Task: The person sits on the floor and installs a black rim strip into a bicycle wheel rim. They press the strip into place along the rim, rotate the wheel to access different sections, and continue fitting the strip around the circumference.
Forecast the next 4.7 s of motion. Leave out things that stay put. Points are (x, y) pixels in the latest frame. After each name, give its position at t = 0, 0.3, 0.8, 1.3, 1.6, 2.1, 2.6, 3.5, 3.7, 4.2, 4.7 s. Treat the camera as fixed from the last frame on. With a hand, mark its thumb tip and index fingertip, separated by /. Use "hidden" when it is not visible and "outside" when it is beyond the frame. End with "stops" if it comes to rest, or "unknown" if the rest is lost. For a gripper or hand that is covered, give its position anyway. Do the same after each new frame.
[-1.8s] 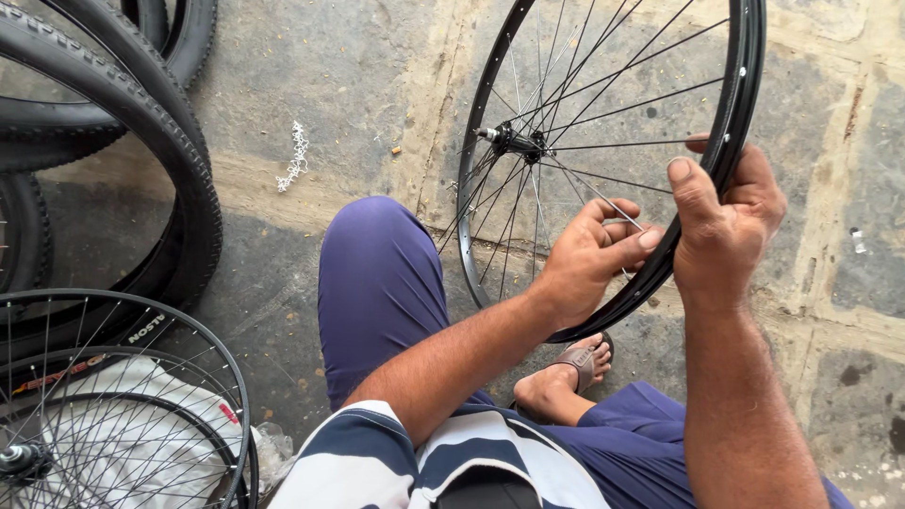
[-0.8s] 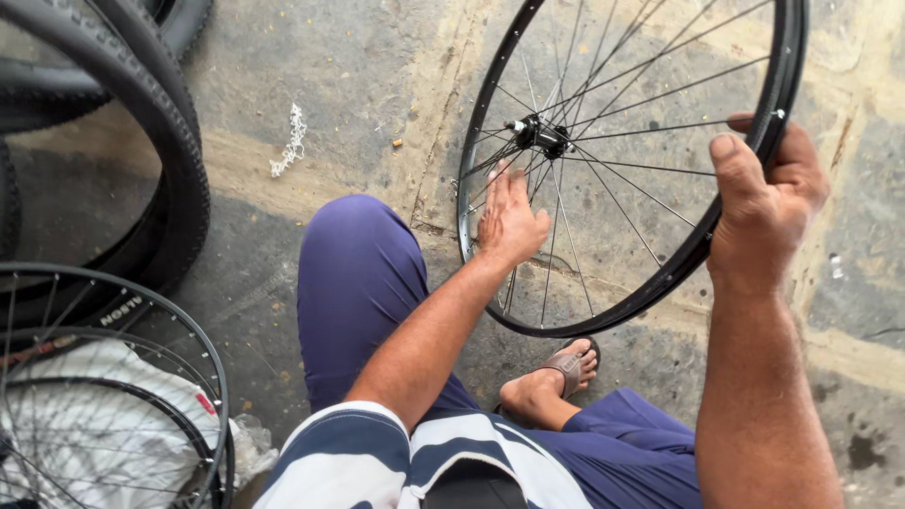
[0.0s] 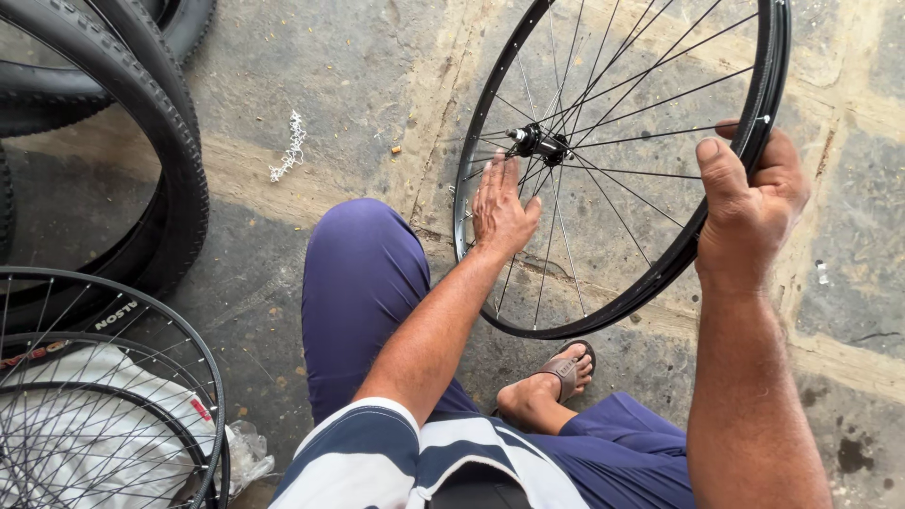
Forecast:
black spoked bicycle wheel: (594, 141) (599, 149) (607, 156) (596, 161) (598, 162) (596, 190) (593, 191) (594, 193) (592, 192) (575, 190) (583, 189)
left hand: (543, 190)/(510, 142) (538, 200)/(506, 164) (551, 254)/(527, 262) (581, 291)/(586, 285) (598, 273)/(592, 262) (625, 281)/(615, 265) (612, 282)/(606, 267) (610, 296)/(599, 268) (610, 291)/(595, 259) (595, 280)/(584, 253) (599, 283)/(586, 251)
right hand: (706, 143)/(723, 134) (702, 153)/(719, 145) (714, 162)/(727, 154) (707, 150)/(700, 151) (675, 241)/(670, 228) (658, 360)/(647, 351) (676, 365)/(674, 350) (636, 319)/(664, 297) (640, 323)/(653, 309) (610, 361)/(608, 357) (604, 362)/(600, 358)

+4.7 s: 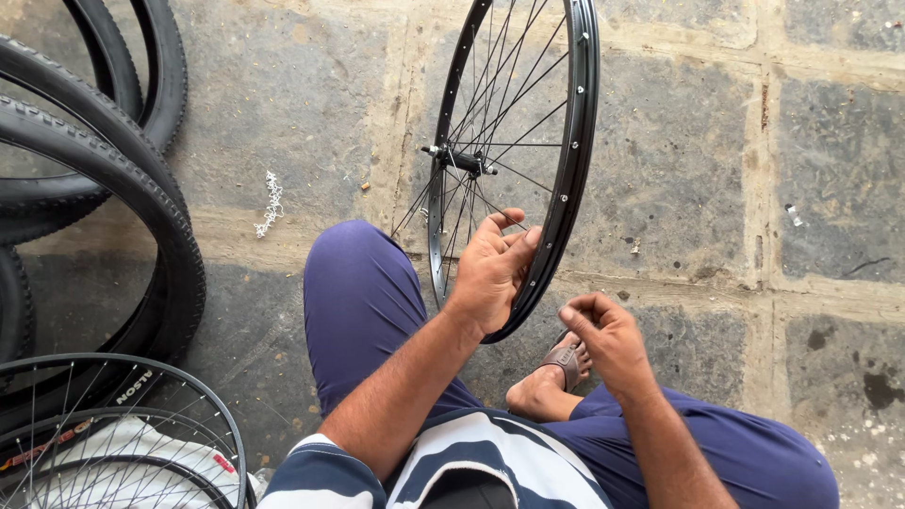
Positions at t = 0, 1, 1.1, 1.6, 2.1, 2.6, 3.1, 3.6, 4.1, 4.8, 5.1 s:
black spoked bicycle wheel: (499, 156) (506, 156) (506, 158) (502, 156) (505, 153) (511, 144) (522, 141) (521, 142) (521, 140) (514, 152) (508, 157)
left hand: (530, 230)/(521, 211) (541, 233)/(531, 213) (541, 235)/(533, 214) (542, 237)/(534, 214) (549, 228)/(539, 215) (531, 247)/(524, 238) (564, 205)/(563, 197) (566, 206)/(561, 200) (565, 208)/(561, 201) (569, 213)/(558, 207) (575, 223)/(570, 206)
right hand: (567, 310)/(566, 309) (557, 215)/(573, 210) (559, 216)/(576, 211) (561, 215)/(573, 190) (563, 206)/(577, 197) (580, 170)/(591, 154) (629, 234)/(627, 219) (623, 272)/(620, 257) (583, 227)/(590, 215) (592, 229)/(610, 173) (586, 228)/(598, 173)

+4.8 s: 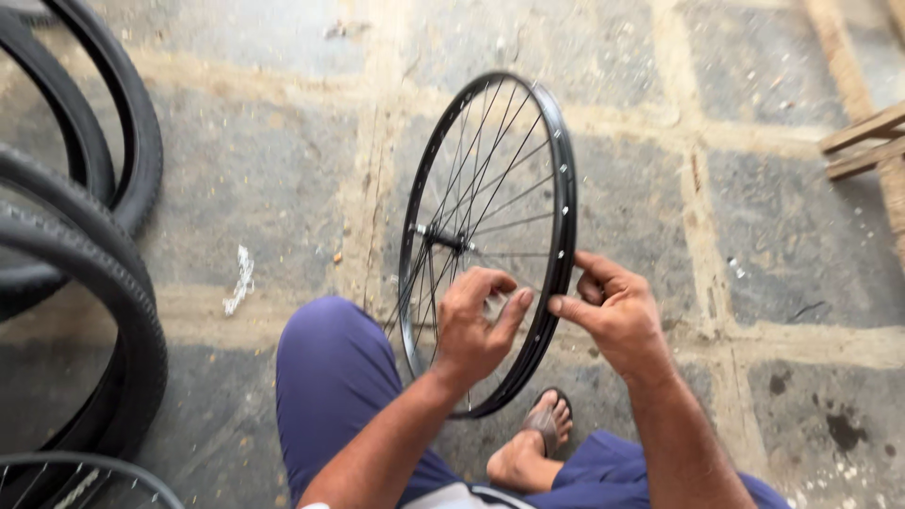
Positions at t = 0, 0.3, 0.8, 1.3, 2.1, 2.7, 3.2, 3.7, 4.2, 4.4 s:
black spoked bicycle wheel: (477, 240) (472, 245) (465, 248) (465, 250) (458, 240) (455, 244) (456, 245) (452, 228) (480, 161) (474, 178)
left hand: (530, 296)/(520, 289) (537, 304)/(531, 289) (520, 296)/(519, 275) (518, 300)/(521, 271) (527, 302)/(530, 282) (525, 309)/(524, 279) (527, 311)/(526, 282) (514, 280)/(508, 270) (430, 240)/(421, 241) (427, 277)/(421, 280)
right hand: (553, 307)/(565, 254) (547, 307)/(554, 256) (532, 315)/(541, 251) (532, 318)/(543, 258) (547, 325)/(546, 268) (549, 327)/(547, 263) (548, 327)/(545, 265) (542, 298)/(533, 244) (545, 184)/(556, 161) (546, 210)/(554, 187)

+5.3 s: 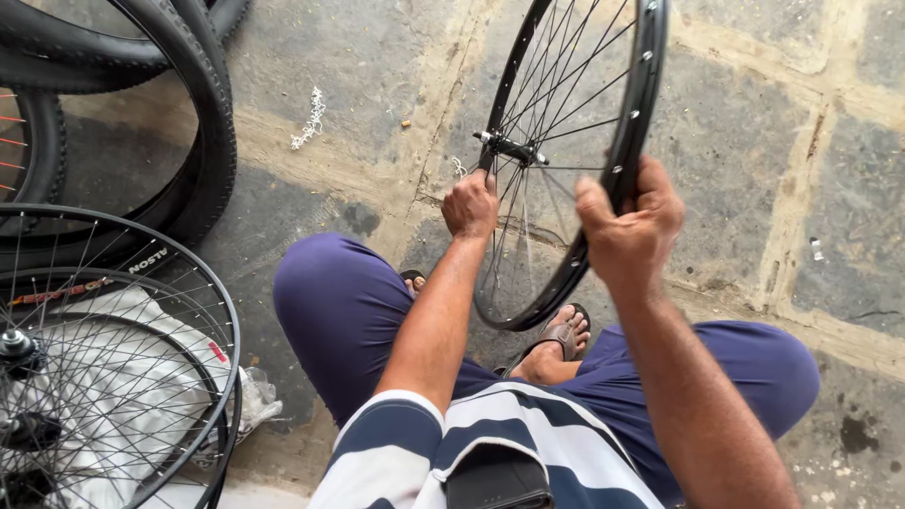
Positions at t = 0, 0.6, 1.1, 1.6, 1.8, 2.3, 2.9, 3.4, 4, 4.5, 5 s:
black spoked bicycle wheel: (552, 148) (550, 125) (546, 129) (558, 144) (559, 143) (542, 144) (551, 154) (552, 168) (566, 144) (559, 139) (554, 139)
left hand: (493, 167)/(485, 172) (519, 225)/(491, 229) (563, 229)/(558, 218) (559, 214)/(564, 215) (578, 223)/(585, 228) (574, 228)/(576, 221) (586, 229)/(587, 226) (585, 240)/(586, 234) (596, 236)/(594, 229) (591, 227)/(589, 211) (583, 215)/(582, 199)
right hand: (589, 183)/(606, 165) (627, 134)/(636, 108) (613, 122)/(622, 101) (626, 133)/(637, 113) (628, 128)/(635, 127) (624, 289)/(620, 277) (634, 296)/(633, 293) (640, 298)/(638, 282) (619, 265)/(625, 254) (627, 155)/(655, 151) (604, 137)/(630, 143)

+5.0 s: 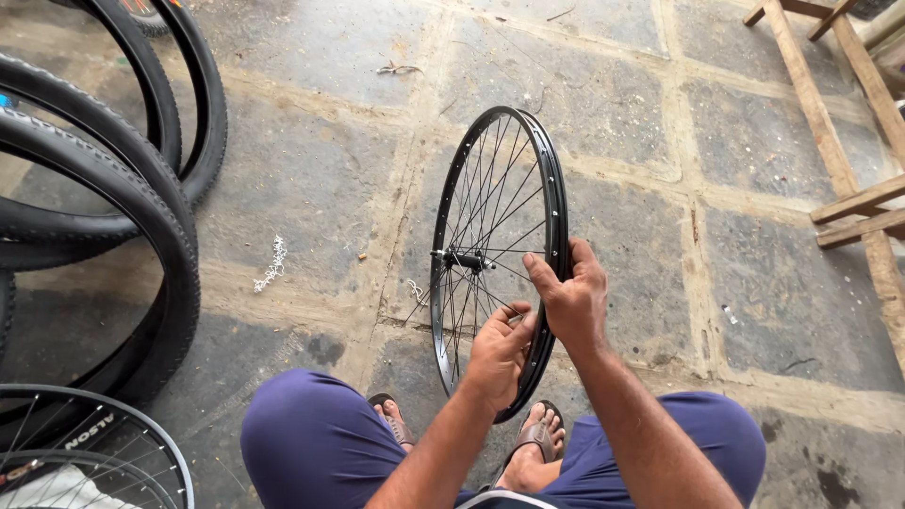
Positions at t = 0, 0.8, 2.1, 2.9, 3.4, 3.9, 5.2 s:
left hand: (528, 319)/(526, 305) (530, 329)/(526, 312) (549, 325)/(543, 307) (550, 328)/(548, 315) (540, 328)/(539, 311) (545, 323)/(542, 316) (536, 334)/(535, 327)
right hand: (529, 257)/(550, 258) (532, 264)/(554, 264) (545, 260)/(564, 253) (552, 264)/(564, 267) (542, 259)/(560, 254) (542, 256)/(558, 254) (579, 392)/(575, 386)

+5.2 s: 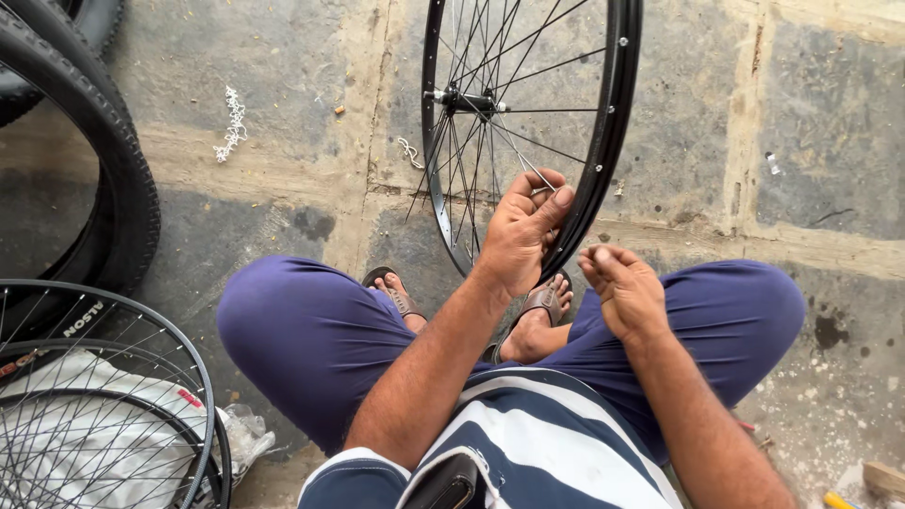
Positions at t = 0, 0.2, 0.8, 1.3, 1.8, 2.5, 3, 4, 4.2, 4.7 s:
left hand: (561, 191)/(559, 181) (559, 190)/(555, 182) (555, 188)/(553, 183) (559, 191)/(554, 191) (556, 189)/(552, 190) (560, 192)/(564, 175) (575, 186)/(575, 178) (605, 213)/(617, 201) stops
right hand: (600, 253)/(596, 246) (606, 258)/(603, 247) (618, 248)/(623, 246) (618, 245)/(619, 240) (581, 229)/(585, 219) (588, 207)/(599, 164) (592, 217)/(602, 174) (623, 218)/(633, 176) (621, 223)/(632, 184) (623, 215)/(630, 182)

